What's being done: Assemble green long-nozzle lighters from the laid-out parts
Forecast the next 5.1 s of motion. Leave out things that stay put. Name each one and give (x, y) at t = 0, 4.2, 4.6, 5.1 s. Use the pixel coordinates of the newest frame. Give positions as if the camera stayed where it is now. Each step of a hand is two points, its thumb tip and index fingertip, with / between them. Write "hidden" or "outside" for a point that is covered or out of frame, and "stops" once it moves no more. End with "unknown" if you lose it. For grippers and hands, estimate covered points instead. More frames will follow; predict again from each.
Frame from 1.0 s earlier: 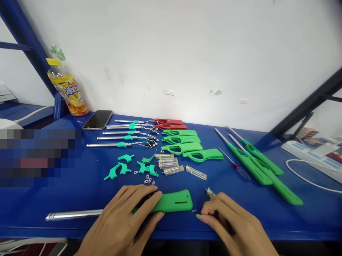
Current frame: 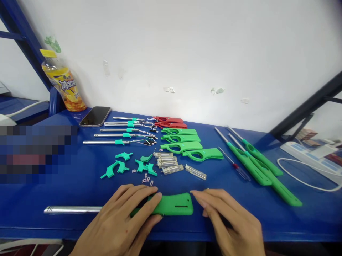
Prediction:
red-handled screwdriver: (235, 166) (211, 190) (224, 190) (216, 188)
right hand: (207, 203)/(192, 196) (213, 180)/(203, 181) (237, 180)/(225, 179) (222, 181)/(217, 178)

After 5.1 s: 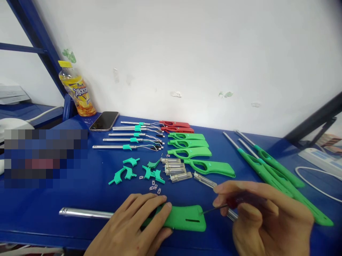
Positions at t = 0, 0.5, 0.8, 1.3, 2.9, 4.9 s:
red-handled screwdriver: (232, 203) (234, 205) (233, 205) (231, 202) (223, 204) (225, 208)
right hand: (239, 196)/(233, 192) (242, 200)/(235, 191) (243, 191)/(229, 192) (239, 197)/(237, 180) (224, 202)/(220, 187) (236, 199)/(232, 194)

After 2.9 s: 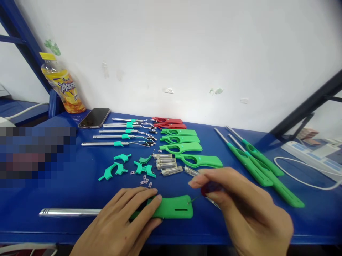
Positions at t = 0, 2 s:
right hand: (208, 189)/(201, 175) (219, 186)/(215, 182)

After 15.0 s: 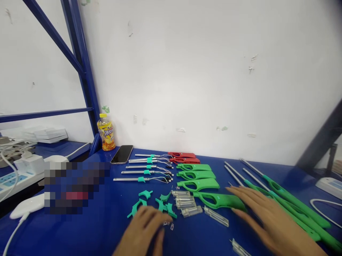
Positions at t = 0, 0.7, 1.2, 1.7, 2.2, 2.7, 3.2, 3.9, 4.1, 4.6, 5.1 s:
green lighter shell half, hollow side: (220, 202) (219, 195) (192, 239) (191, 239) (191, 240) (191, 241) stops
green lighter shell half, smooth cover: (220, 200) (221, 193) (196, 237) (247, 202) (239, 207) stops
metal nozzle tube with teal collar and wires: (141, 179) (140, 183) (135, 186) (139, 200) (147, 228) (145, 241) (145, 239) (144, 236) stops
left hand: (150, 213)/(161, 203) (131, 184)/(137, 179) (131, 191)/(129, 185) unknown
right hand: (236, 209)/(228, 191) (246, 201)/(221, 188) (201, 245)/(186, 217) (252, 214)/(244, 194) (192, 236)/(185, 214) (191, 241)/(185, 235) (193, 241)/(187, 238) (192, 242)/(191, 243) (197, 245)/(190, 243) (196, 246)/(191, 249) (197, 244)/(191, 244)

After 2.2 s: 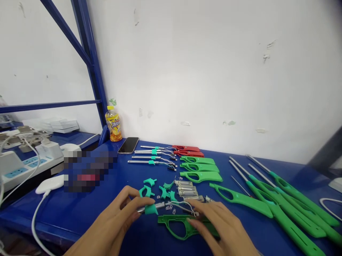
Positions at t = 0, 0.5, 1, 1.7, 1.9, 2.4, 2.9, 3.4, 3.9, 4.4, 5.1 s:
metal nozzle tube with teal collar and wires: (151, 209) (148, 220) (149, 219) (148, 216) (148, 216) (146, 217) (146, 216) (146, 215) (148, 215) stops
teal plastic trigger: (142, 191) (142, 191) (142, 191) (142, 191) (142, 191) (142, 191) (137, 191) (132, 195) (143, 193) (157, 205) (179, 225)
left hand: (132, 211)/(154, 199) (143, 221)/(149, 218) (140, 218)/(155, 211) (139, 218)/(158, 217) (143, 216)/(157, 219) (140, 205)/(152, 195) (134, 193)/(141, 184) (130, 194)/(135, 190) (144, 195)/(147, 191) unknown
right hand: (192, 221)/(187, 201) (191, 225)/(186, 220) (193, 225)/(187, 222) (192, 225)/(191, 227) (196, 229)/(190, 227) (196, 230)/(191, 232) (196, 228)/(191, 228) (197, 227)/(190, 228) unknown

